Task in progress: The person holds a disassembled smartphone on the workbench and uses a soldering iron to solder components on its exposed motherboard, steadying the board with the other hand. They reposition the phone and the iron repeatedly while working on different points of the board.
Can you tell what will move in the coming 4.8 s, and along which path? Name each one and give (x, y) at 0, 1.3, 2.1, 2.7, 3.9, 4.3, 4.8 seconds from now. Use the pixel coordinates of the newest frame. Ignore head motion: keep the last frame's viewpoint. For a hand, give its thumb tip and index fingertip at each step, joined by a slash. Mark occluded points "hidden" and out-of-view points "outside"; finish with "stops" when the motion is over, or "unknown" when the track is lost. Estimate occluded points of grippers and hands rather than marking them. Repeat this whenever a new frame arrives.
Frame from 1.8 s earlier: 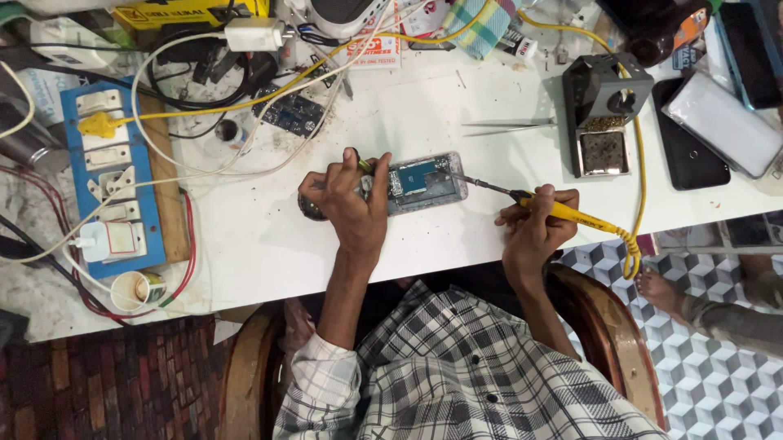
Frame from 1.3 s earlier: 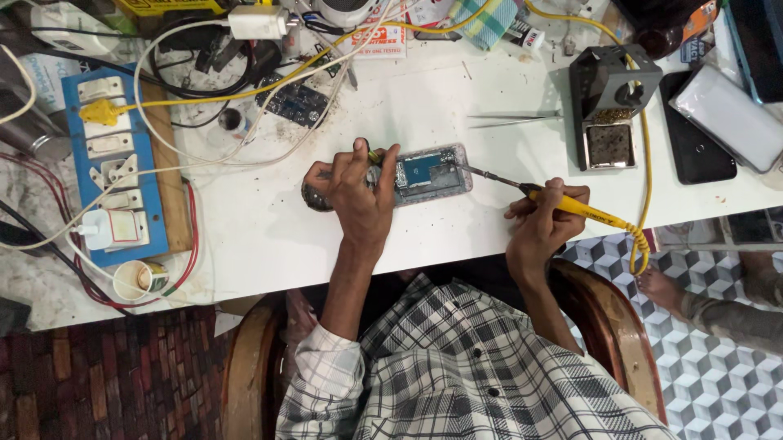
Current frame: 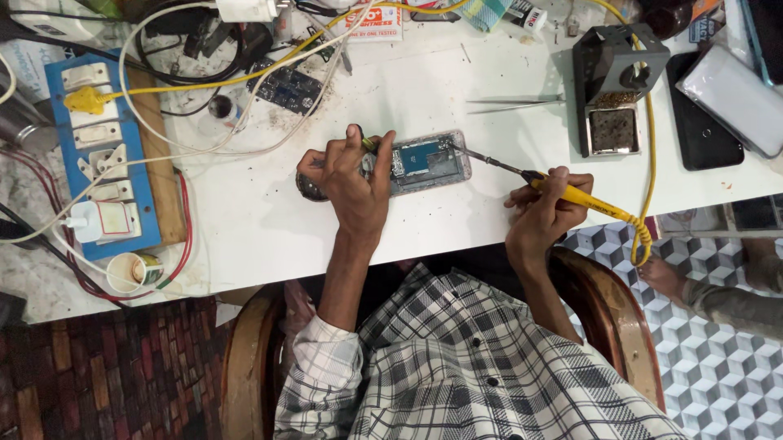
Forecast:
yellow soldering iron: (564, 191) (568, 173) (571, 170) (575, 176) (567, 178) (562, 174) (557, 173)
green and black screwdriver: (368, 144) (370, 143) (376, 146) (377, 147) (363, 146) (370, 159) (309, 159)
left hand: (392, 137)/(372, 127) (395, 137)/(375, 133) (399, 141)/(383, 136) (401, 142)/(384, 142) (392, 142)/(362, 135) (393, 148)/(375, 161) (325, 154)/(278, 136)
right hand: (562, 170)/(553, 183) (567, 150)/(551, 169) (574, 149)/(558, 165) (583, 155)/(562, 174) (575, 158)/(557, 176) (569, 151)/(551, 171) (558, 153)/(544, 170)

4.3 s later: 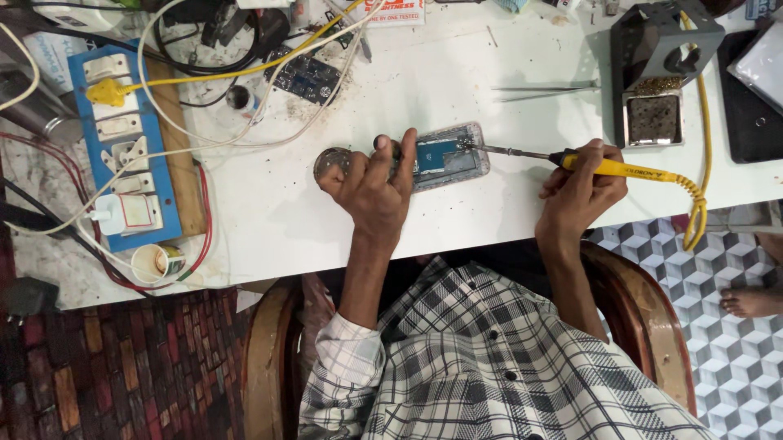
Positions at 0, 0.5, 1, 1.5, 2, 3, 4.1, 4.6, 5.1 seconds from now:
yellow soldering iron: (592, 165) (586, 164) (585, 169) (581, 162) (603, 165) stops
disassembled smartphone: (437, 158) (429, 159) (425, 161) (435, 155) (445, 148) (443, 141) stops
green and black screwdriver: (389, 149) (327, 149) (362, 176) (383, 158) (394, 166) (407, 140) (402, 140) (401, 137) (397, 127)
left hand: (413, 137)/(394, 151) (344, 145)/(296, 126) (377, 189)/(357, 168) (387, 170)/(385, 154) (410, 160)/(401, 148) (422, 169)/(416, 136) (419, 177)/(399, 133) (422, 180)/(401, 127) (414, 127)/(402, 100)
right hand: (600, 141)/(580, 162) (588, 143)/(572, 161) (588, 146)/(571, 165) (580, 139)/(563, 158) (612, 143)/(585, 159) (610, 143)/(585, 158) (622, 145)/(598, 157) (625, 145)/(595, 156) (614, 149)/(590, 154)

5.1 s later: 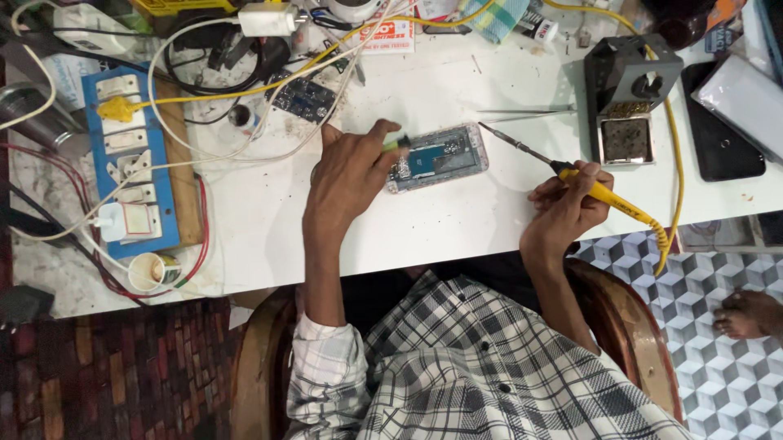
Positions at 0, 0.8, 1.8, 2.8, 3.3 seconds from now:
green and black screwdriver: (390, 147) (385, 133) (372, 152) (389, 169) (400, 169)
left hand: (406, 146)/(394, 122) (389, 128)/(405, 126) (385, 148)/(346, 107) (402, 167)/(386, 129) (412, 166)/(401, 131)
right hand: (595, 169)/(574, 174) (596, 167)/(572, 165) (599, 177)/(574, 171) (581, 158)/(569, 164) (576, 155)/(568, 162)

